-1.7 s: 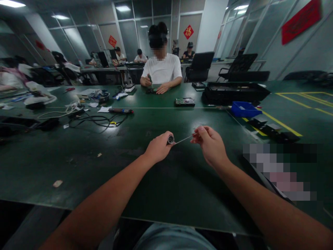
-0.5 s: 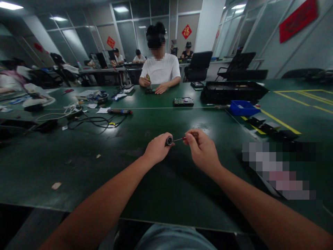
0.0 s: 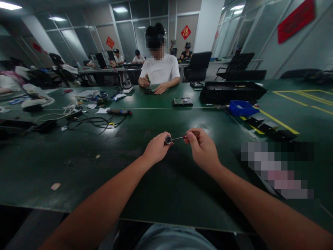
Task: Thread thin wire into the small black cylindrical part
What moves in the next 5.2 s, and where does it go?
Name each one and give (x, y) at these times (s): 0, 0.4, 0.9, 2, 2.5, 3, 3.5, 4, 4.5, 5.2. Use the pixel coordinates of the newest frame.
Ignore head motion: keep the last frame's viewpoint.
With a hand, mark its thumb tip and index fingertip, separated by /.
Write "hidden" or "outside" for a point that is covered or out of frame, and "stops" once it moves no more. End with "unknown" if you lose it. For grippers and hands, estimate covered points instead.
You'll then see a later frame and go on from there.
small black cylindrical part with silver rim: (168, 140) (167, 140) (168, 140) (166, 140) (165, 138) (166, 139) (169, 142) (173, 145) (172, 144) (168, 140)
thin screwdriver with red and amber handle: (185, 137) (185, 138) (186, 137) (188, 137) (187, 140) (186, 143) (185, 146) (185, 145) (191, 140) (186, 137)
small black connector insert: (169, 140) (167, 139) (168, 140) (173, 148) (175, 148) (174, 147) (174, 146) (174, 145) (173, 144) (168, 140)
left hand: (172, 143)/(171, 141) (171, 142)/(170, 140) (171, 142)/(171, 141) (171, 143)/(170, 140) (170, 141)/(168, 139) (170, 142)/(168, 140) (172, 145)/(173, 143) (175, 149)/(179, 145) (178, 147)/(177, 144) (173, 144)/(171, 140)
right hand: (189, 133)/(187, 134) (186, 136)/(184, 135) (189, 133)/(186, 134) (195, 130)/(192, 132) (176, 145)/(176, 145) (178, 151)/(177, 150) (177, 147)/(175, 147) (177, 145)/(176, 143) (185, 140)/(181, 139) (190, 133)/(186, 131)

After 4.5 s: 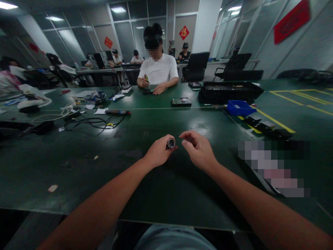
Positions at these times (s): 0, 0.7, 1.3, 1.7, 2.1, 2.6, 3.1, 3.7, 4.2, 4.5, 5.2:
thin screwdriver with red and amber handle: (189, 140) (185, 137) (184, 137) (186, 135) (184, 135) (185, 141) (184, 139) (183, 136) (185, 135) (186, 135) (185, 141)
left hand: (176, 147)/(176, 144) (172, 144)/(170, 141) stops
right hand: (184, 140)/(180, 139) (188, 133)/(184, 131) (187, 133)/(184, 133) (190, 128)/(186, 131) (187, 131)/(186, 134) (182, 136)/(190, 149) (181, 140)/(182, 139) (187, 132)/(184, 133) (192, 128)/(189, 131) (190, 130)/(187, 132) (182, 141)/(180, 142)

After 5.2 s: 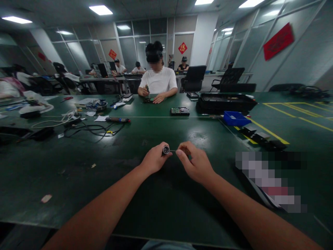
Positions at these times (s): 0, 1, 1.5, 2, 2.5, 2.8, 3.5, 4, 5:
small black connector insert: (166, 151) (166, 150) (166, 150) (167, 150) (166, 151) (166, 150) (166, 151) (167, 152) (173, 160)
right hand: (179, 151)/(178, 152) (187, 140)/(185, 141) (181, 148)/(179, 149) (191, 136)/(187, 142) (183, 142)/(181, 144) (187, 142)/(185, 143) (180, 147)/(178, 146) (184, 145)/(181, 146) (186, 142)/(185, 143)

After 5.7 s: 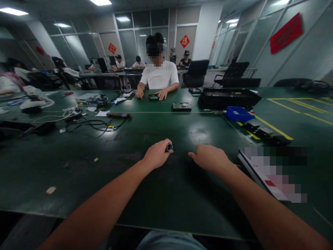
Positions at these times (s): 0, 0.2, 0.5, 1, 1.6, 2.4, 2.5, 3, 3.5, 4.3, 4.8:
thin screwdriver with red and amber handle: hidden hidden hidden (185, 151) (185, 149) (189, 143) (189, 142) (186, 140) (186, 143) (186, 145) (189, 140)
small black connector insert: hidden hidden hidden (172, 149) (174, 150) (171, 147) stops
left hand: (173, 151)/(171, 148) (172, 151)/(171, 148) (172, 151)/(172, 149) (176, 153)/(177, 151) (176, 154)/(178, 151) (176, 151)/(175, 148) (175, 149)/(173, 147) stops
right hand: (189, 153)/(197, 157) (190, 159)/(192, 159) (181, 157)/(178, 156) (177, 151)/(172, 149) (177, 150)/(177, 147) (184, 143)/(179, 141) (184, 141)/(180, 137) (191, 140)/(188, 135) (184, 141)/(189, 146) (183, 145)/(180, 141) (196, 131)/(192, 135)

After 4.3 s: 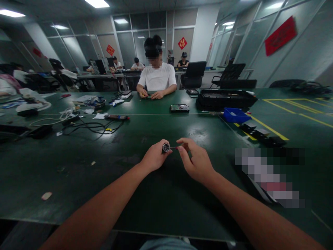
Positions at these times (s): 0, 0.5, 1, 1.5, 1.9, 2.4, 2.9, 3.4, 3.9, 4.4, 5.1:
right hand: (179, 148)/(176, 144) (192, 133)/(189, 138) (185, 140)/(183, 139) (178, 145)/(188, 156) (176, 149)/(186, 156) (176, 151)/(174, 149) (181, 146)/(177, 142) (191, 134)/(187, 139) (188, 138)/(184, 139) (187, 140)/(184, 141) (183, 143)/(180, 143)

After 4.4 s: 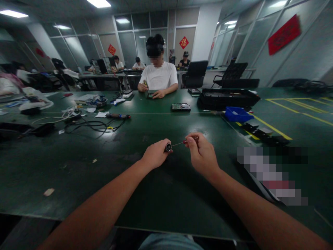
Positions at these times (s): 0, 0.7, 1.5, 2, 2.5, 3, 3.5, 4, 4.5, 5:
small black cylindrical part with silver rim: (168, 147) (168, 149) (167, 148) (167, 148) (165, 147) (167, 147) (171, 150) (171, 151) (172, 154) (172, 157)
thin screwdriver with red and amber handle: (185, 142) (183, 143) (184, 144) (192, 140) (186, 146) (181, 151) (181, 148) (183, 149) stops
small black connector insert: (169, 147) (168, 149) (171, 150) (169, 159) (169, 159) (171, 151) (172, 150) (172, 151) (172, 154) (173, 156)
left hand: (172, 151)/(170, 148) (172, 152)/(170, 149) (171, 152)/(170, 149) (171, 152)/(168, 150) (168, 151)/(166, 148) (169, 152)/(170, 148) (173, 154)/(176, 150) (172, 155)/(176, 152) (175, 158)/(175, 155) (176, 161)/(177, 158)
right hand: (189, 138)/(186, 139) (184, 141)/(182, 141) (185, 140)/(183, 140) (186, 139)/(185, 142) (172, 158)/(171, 157) (174, 151)/(171, 151) (174, 150)/(174, 147) (174, 150)/(174, 149) (174, 154)/(175, 152) (174, 155)/(175, 154)

